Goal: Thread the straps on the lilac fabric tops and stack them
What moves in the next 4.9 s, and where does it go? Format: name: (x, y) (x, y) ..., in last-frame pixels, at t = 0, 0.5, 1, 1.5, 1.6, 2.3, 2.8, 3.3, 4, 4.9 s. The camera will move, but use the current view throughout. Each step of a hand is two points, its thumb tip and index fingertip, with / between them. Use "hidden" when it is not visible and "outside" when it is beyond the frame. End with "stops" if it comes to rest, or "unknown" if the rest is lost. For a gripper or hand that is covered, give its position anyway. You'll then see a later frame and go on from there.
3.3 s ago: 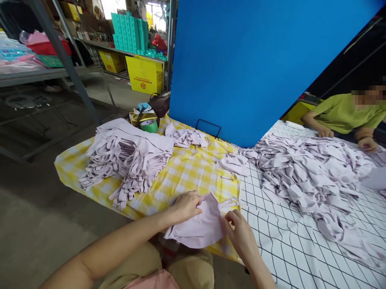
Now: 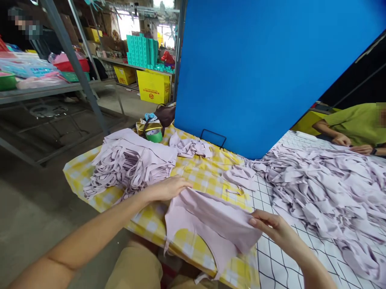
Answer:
lilac strappy fabric top: (211, 223) (213, 222) (205, 215) (205, 218) (205, 218) (202, 220) (204, 211) (204, 211) (204, 209) (200, 206)
left hand: (184, 188)/(192, 189) (188, 190)/(180, 190) (176, 204)/(179, 193) (168, 205)/(178, 201) (167, 206)/(175, 205) (177, 192)/(171, 193) (178, 183)/(179, 181) (175, 211)/(181, 192) (176, 219)/(182, 202) (225, 251)/(229, 228)
right hand: (250, 218)/(255, 229) (247, 211)/(253, 221) (228, 230)/(227, 213) (242, 241)/(236, 233) (245, 241)/(237, 235) (242, 215)/(243, 220) (243, 205)/(243, 205) (240, 228)/(242, 215) (238, 218)/(239, 206) outside

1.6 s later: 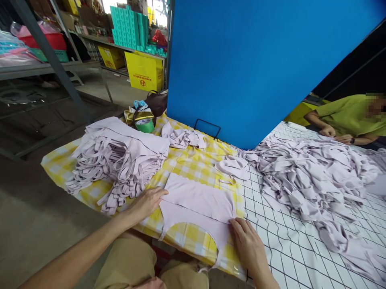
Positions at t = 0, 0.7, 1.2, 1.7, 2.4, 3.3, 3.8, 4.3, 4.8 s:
lilac strappy fabric top: (197, 209) (195, 210) (196, 201) (197, 201) (196, 200) (192, 197) (192, 198) (191, 199) (196, 204)
left hand: (159, 198)/(167, 197) (170, 184)/(163, 185) (171, 175)/(171, 172) (167, 203)/(173, 184) (169, 210)/(175, 194) (216, 238)/(220, 216) unknown
right hand: (235, 228)/(228, 222) (233, 204)/(233, 208) (234, 195)/(235, 194) (231, 216)/(233, 203) (229, 207)/(230, 195) (207, 277)/(201, 279) unknown

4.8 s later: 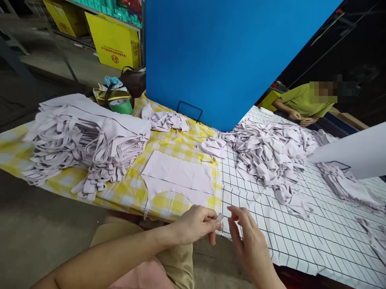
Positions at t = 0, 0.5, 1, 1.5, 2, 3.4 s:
lilac strappy fabric top: (180, 180) (178, 179) (178, 174) (177, 172) (177, 172) (179, 175)
left hand: (225, 224)/(219, 235) (213, 209)/(208, 225) (189, 185)/(190, 188) (194, 184)/(193, 185) (194, 182)/(193, 184) (188, 190)/(195, 188)
right hand: (230, 219)/(224, 211) (213, 211)/(205, 208) (204, 193)/(200, 192) (201, 184)/(196, 185) (202, 183)/(197, 184) (205, 219)/(200, 217)

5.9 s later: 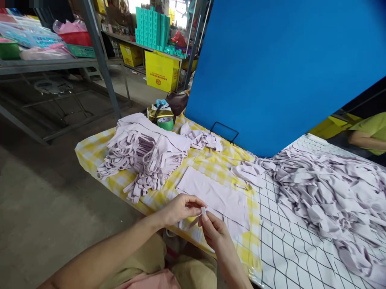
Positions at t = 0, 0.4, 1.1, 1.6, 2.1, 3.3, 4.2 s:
lilac strappy fabric top: (212, 201) (214, 200) (214, 196) (214, 198) (214, 196) (216, 193) (216, 193)
left hand: (206, 213)/(207, 210) (203, 206)/(204, 211) (198, 206)/(196, 209) (196, 203)/(194, 208) (196, 200)/(198, 198) (200, 193)/(199, 194) (200, 192)/(197, 194)
right hand: (202, 214)/(203, 229) (207, 212)/(204, 225) (202, 213)/(206, 205) (197, 211)/(196, 211) (204, 198)/(201, 203) (207, 194)/(203, 199) (203, 191)/(200, 195)

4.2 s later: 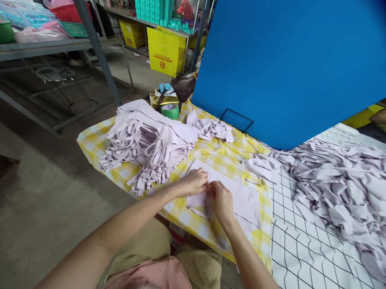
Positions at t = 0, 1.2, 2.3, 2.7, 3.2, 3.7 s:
lilac strappy fabric top: (226, 189) (222, 198) (219, 193) (266, 174) (214, 220) (214, 221)
left hand: (208, 187)/(204, 189) (197, 181)/(206, 178) (198, 168)/(196, 166) (224, 149)/(214, 149) (170, 207)/(187, 208) (162, 210)/(179, 218)
right hand: (211, 186)/(207, 190) (209, 244)/(205, 235) (254, 198)/(260, 202) (319, 197)/(312, 194) (256, 260)/(253, 264) (260, 269)/(251, 267)

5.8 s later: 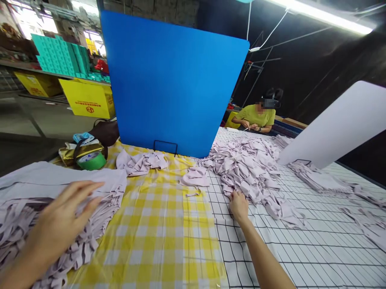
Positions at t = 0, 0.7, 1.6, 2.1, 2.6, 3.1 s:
lilac strappy fabric top: (234, 190) (162, 270) outside (142, 288) outside (183, 286)
right hand: (229, 191)/(232, 198) (171, 243)/(173, 255) (153, 258)/(154, 260) (166, 245)/(168, 257) (178, 268)/(174, 269) (168, 234)/(186, 210)

